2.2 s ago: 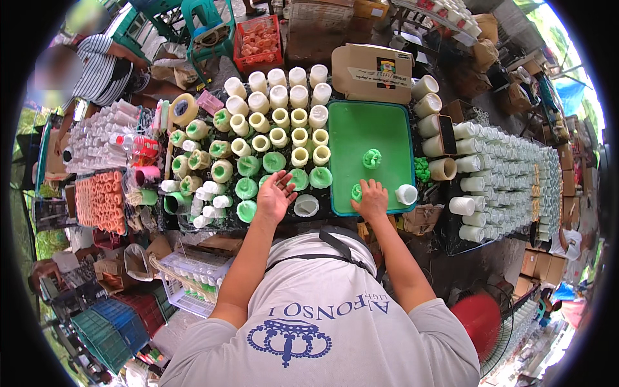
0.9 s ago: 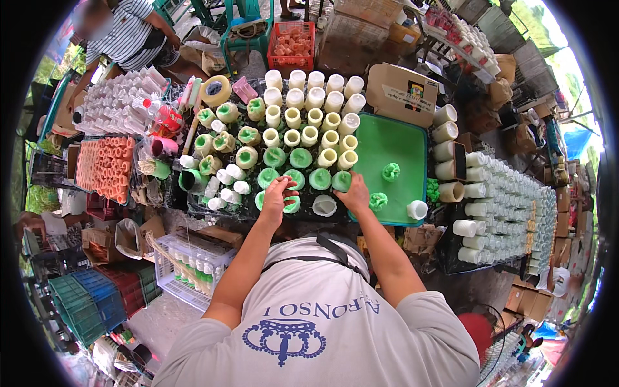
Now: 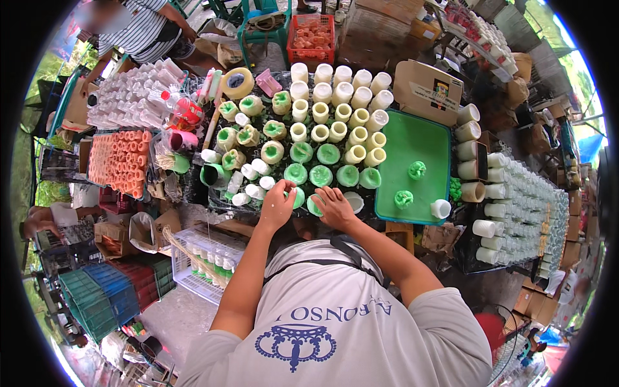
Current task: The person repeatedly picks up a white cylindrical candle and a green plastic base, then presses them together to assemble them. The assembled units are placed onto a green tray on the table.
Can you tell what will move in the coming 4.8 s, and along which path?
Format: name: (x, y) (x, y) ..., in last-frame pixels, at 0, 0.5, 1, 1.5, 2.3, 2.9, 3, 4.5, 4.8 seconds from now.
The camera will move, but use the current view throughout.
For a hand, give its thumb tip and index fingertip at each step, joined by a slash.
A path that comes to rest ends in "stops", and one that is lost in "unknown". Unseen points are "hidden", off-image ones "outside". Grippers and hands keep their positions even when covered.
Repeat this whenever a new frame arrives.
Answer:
green molded candle: (315, 204) (342, 190) (349, 183) (356, 181) (348, 179) (340, 189) (337, 190) (345, 197) (345, 199)
white flexible candle mold: (315, 206) (342, 193) (349, 185) (356, 184) (349, 169) (342, 178) (341, 179) (348, 183) (348, 184)
left hand: (294, 190)/(293, 187) (335, 181)/(340, 180) (338, 175)/(346, 169) (342, 177)/(345, 165) (324, 169)/(336, 161) (317, 171)/(329, 167) (316, 172)/(328, 168) (329, 166)/(337, 168) (330, 166)/(339, 169)
right hand: (322, 216)/(314, 196) (339, 209)/(360, 164) (357, 183)/(355, 172) (356, 185)/(361, 169) (365, 177)/(359, 170) (362, 180)/(355, 178) (360, 181)/(351, 178) (370, 178)/(361, 180) (367, 176)/(359, 178)

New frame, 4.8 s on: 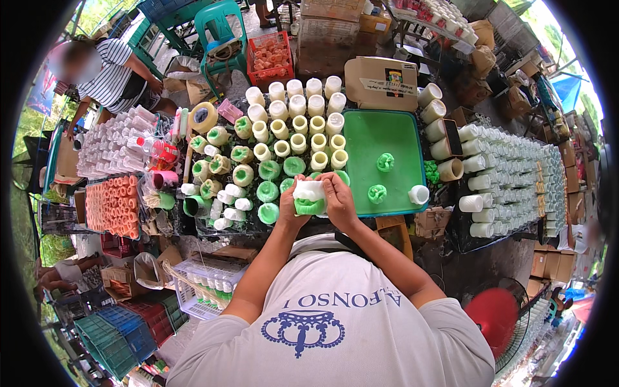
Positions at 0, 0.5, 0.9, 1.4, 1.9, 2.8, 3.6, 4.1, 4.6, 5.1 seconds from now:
green molded candle: (309, 205) (318, 201) (314, 193) (316, 197) (315, 197) (307, 182) (310, 190) (319, 188) (322, 199) (323, 197)
white flexible candle mold: (309, 191) (311, 186) (314, 177) (317, 181) (326, 185) (322, 173) (321, 182) (320, 169) (319, 176) (320, 175)
left hand: (294, 177)/(302, 178) (312, 179)/(321, 176) (301, 175)/(307, 171) (318, 186)/(315, 172) (305, 181)/(326, 177) (309, 174)/(308, 167) (299, 173)/(309, 172) (306, 172)/(315, 170) (313, 177)/(323, 172) (316, 180)/(329, 179)
right hand: (325, 179)/(319, 182) (318, 181)/(317, 181) (319, 192)/(325, 182) (329, 186)/(332, 185) (339, 174)/(342, 173) (321, 185)/(332, 177) (327, 185)/(332, 177) (331, 183)/(335, 176) (329, 186)/(332, 175) (331, 184)/(335, 180)

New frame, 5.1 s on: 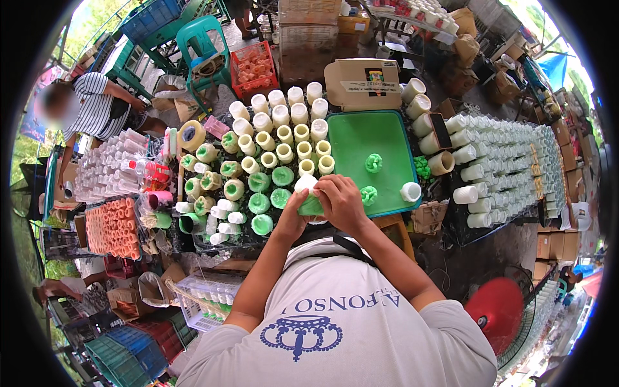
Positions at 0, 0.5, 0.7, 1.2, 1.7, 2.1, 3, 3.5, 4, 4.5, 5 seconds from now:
green molded candle: (310, 205) (312, 206) (316, 206) (320, 208) (321, 211) (322, 210) (304, 203) (309, 204) (312, 204) (304, 205) (304, 184)
white flexible candle mold: (306, 184) (308, 185) (312, 184) (315, 184) (317, 188) (319, 187) (309, 185) (314, 186) (320, 185) (312, 189) (317, 173)
left hand: (302, 189)/(316, 186) (309, 195)/(315, 184) (310, 191)/(316, 182) (312, 190)/(315, 178) (311, 195)/(315, 181) (318, 198)/(313, 179) (291, 188)/(314, 180) (294, 186)/(316, 186) (300, 186)/(319, 186) (294, 187)/(316, 188) (286, 182)/(304, 172)
right hand: (317, 192)/(320, 187) (323, 188)/(324, 186) (326, 187)/(328, 185) (326, 189)/(329, 188) (331, 182)/(333, 186) (333, 180)/(335, 185) (320, 201)/(323, 180) (324, 192)/(325, 186) (331, 182)/(330, 181) (319, 204)/(319, 183) (324, 186)/(329, 183)

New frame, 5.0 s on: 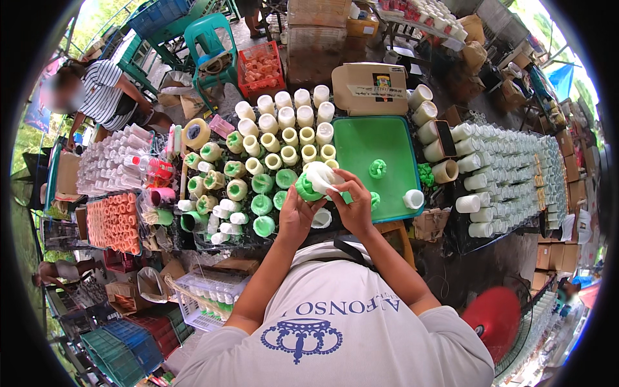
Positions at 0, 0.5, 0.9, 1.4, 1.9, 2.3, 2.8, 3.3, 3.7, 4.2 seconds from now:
green molded candle: (308, 188) (305, 192) (300, 197) (298, 200) (301, 199) (299, 199) (298, 199) (298, 199) (298, 198) (293, 202)
white flexible candle mold: (321, 177) (320, 181) (317, 191) (313, 200) (316, 201) (317, 202) (316, 201) (316, 203) (313, 202) (308, 202)
left hand: (290, 185)/(308, 176) (291, 187)/(306, 177) (293, 190)/(306, 181) (292, 191)/(305, 186) (298, 193)/(310, 187) (298, 193)/(310, 186) (298, 192)/(310, 186) (299, 193)/(311, 186) (292, 192)/(306, 185) (291, 193)/(304, 185)
right hand: (328, 191)/(333, 188) (323, 195)/(332, 194) (313, 206)/(326, 204) (305, 219)/(313, 181) (308, 213)/(315, 182) (308, 212)/(316, 184) (309, 213)/(315, 186) (308, 213)/(314, 186) (305, 216)/(312, 184) (306, 217)/(308, 186)

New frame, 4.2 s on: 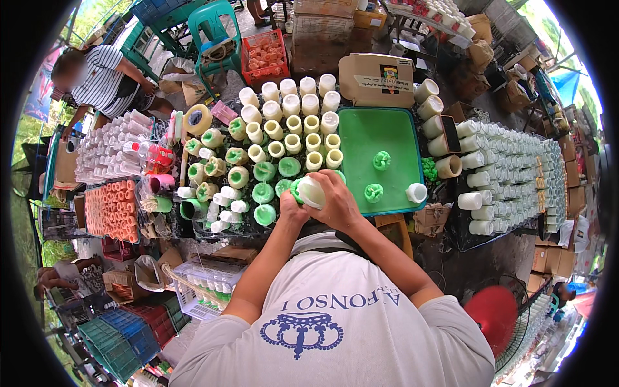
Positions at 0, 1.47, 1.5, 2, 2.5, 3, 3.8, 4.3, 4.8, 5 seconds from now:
green molded candle: (296, 191) (301, 189) (301, 188) (292, 184) (275, 186) (249, 201) (259, 191) (320, 186) (392, 197) (396, 197)
white flexible candle mold: (311, 192) (320, 192) (321, 192) (356, 171) (319, 205) (291, 218) (298, 210) stops
left hand: (293, 181)/(307, 174) (296, 179)/(308, 173) (296, 179)/(308, 173) (278, 173)/(290, 168) (254, 180)/(262, 178) (228, 198)/(244, 189) (242, 186)/(255, 179) (302, 181)/(313, 175) (339, 191)/(343, 186) (318, 212)/(318, 199)
right hand: (309, 206)/(312, 175) (317, 204)/(321, 176) (317, 203)/(321, 175) (367, 171)/(347, 157) (321, 199)/(318, 196) (295, 211)/(292, 208) (305, 202)/(308, 198) (308, 200)/(326, 173) (381, 204)/(400, 187) (388, 203)/(405, 189)

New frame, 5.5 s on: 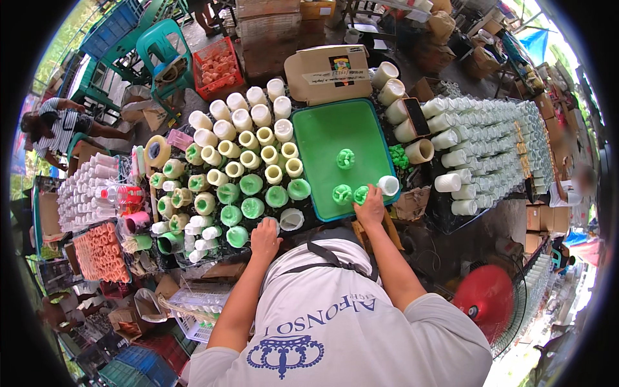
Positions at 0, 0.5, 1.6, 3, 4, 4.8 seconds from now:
left hand: (280, 240)/(273, 227) (266, 224)/(263, 216) (258, 214)/(271, 210) (283, 225)/(275, 220) (280, 225)/(286, 222) (281, 237)/(284, 230)
right hand: (355, 204)/(370, 185) (312, 209)/(313, 195) (283, 205)/(279, 210) (303, 214)/(303, 213) (295, 226)/(294, 230) (300, 240)/(292, 216)

